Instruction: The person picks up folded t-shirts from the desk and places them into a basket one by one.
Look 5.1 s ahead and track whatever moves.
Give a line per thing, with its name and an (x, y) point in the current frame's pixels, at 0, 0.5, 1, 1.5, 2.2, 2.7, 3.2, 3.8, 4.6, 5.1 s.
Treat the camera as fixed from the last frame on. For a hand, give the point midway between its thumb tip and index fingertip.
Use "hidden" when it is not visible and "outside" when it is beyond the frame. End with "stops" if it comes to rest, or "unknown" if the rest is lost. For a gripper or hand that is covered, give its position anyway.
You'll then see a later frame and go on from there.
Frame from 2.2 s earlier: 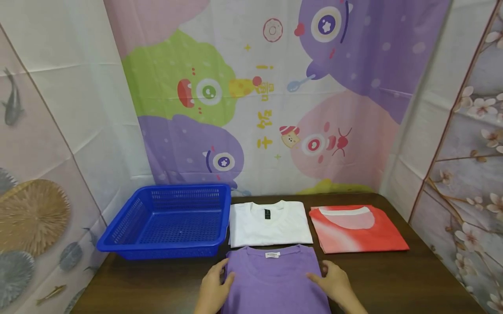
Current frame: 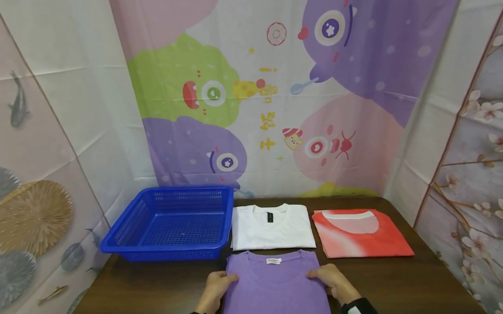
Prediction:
purple t-shirt: (275, 287) (275, 286) (273, 283) (270, 281) (260, 281) (246, 280) (225, 265) (198, 246) (171, 216) (164, 205)
left hand: (233, 271) (235, 269) (234, 265) (229, 265) (215, 264) (201, 260) (179, 245) (153, 226) (127, 198) (118, 188)
right hand: (304, 269) (303, 268) (301, 262) (298, 261) (291, 260) (281, 256) (264, 243) (241, 226) (218, 202) (212, 195)

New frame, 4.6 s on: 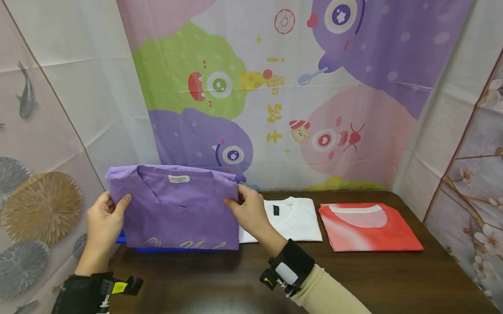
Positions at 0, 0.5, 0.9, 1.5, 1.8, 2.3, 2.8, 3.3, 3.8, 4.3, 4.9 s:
purple t-shirt: (178, 208) (171, 197) (171, 201) (176, 213) (176, 216) (178, 215) (186, 213) (192, 212) (192, 215) stops
left hand: (135, 191) (126, 181) (130, 186) (137, 204) (136, 212) (136, 217) (145, 210) (160, 205) unknown
right hand: (225, 196) (218, 188) (217, 193) (219, 209) (218, 214) (228, 212) (261, 230) (285, 242) (295, 249) (293, 255) (302, 259)

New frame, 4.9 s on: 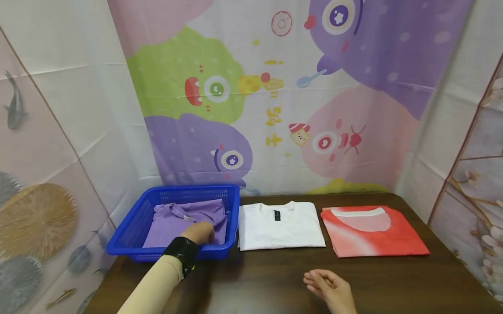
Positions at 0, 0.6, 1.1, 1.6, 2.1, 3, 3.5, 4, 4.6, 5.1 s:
left hand: (209, 239) (210, 239) (212, 241) (218, 221) (206, 218) unknown
right hand: (305, 266) (306, 267) (306, 270) (310, 269) (308, 274) (306, 278) (309, 279) (307, 278) (306, 270) (310, 252)

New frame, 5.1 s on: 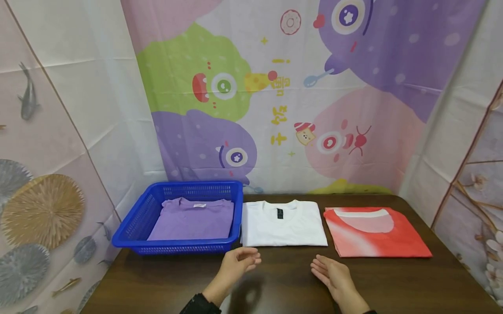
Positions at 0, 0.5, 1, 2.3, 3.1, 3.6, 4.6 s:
white t-shirt: (283, 223) (283, 223) (283, 222) (284, 234) (285, 242) (287, 260) (288, 272)
left hand: (255, 249) (249, 242) (249, 234) (248, 247) (242, 250) (241, 266) (237, 265)
right hand: (312, 251) (319, 241) (318, 235) (321, 251) (323, 253) (326, 272) (325, 271)

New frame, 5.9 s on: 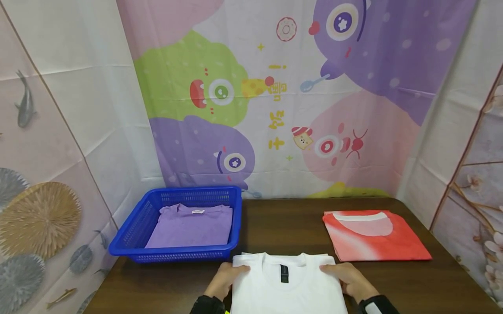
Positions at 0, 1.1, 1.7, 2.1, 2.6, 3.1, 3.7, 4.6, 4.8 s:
white t-shirt: (287, 288) (286, 286) (285, 282) (279, 282) (268, 284) (251, 277) (215, 259) (190, 234) (184, 227)
left hand: (242, 263) (242, 261) (240, 261) (232, 262) (221, 262) (203, 258) (170, 241) (143, 216) (137, 209)
right hand: (316, 265) (316, 261) (317, 261) (314, 265) (307, 266) (294, 260) (262, 241) (242, 221) (237, 214)

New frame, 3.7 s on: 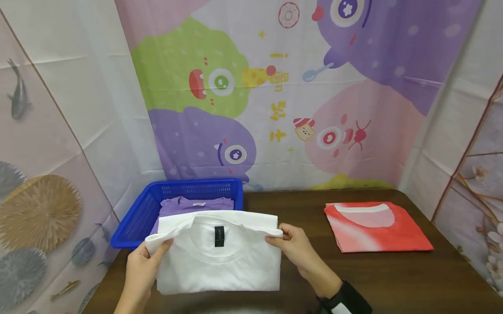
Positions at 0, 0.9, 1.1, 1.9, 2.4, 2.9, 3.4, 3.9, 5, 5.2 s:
white t-shirt: (218, 252) (192, 228) (186, 220) (177, 204) (182, 214) (181, 219) (186, 214) (193, 217) stops
left hand: (172, 234) (144, 210) (138, 203) (130, 189) (138, 203) (138, 211) (146, 210) (162, 204) (162, 204) (159, 209)
right hand: (265, 234) (244, 214) (239, 207) (228, 191) (229, 204) (228, 209) (247, 214) (275, 240) (299, 252) (299, 253)

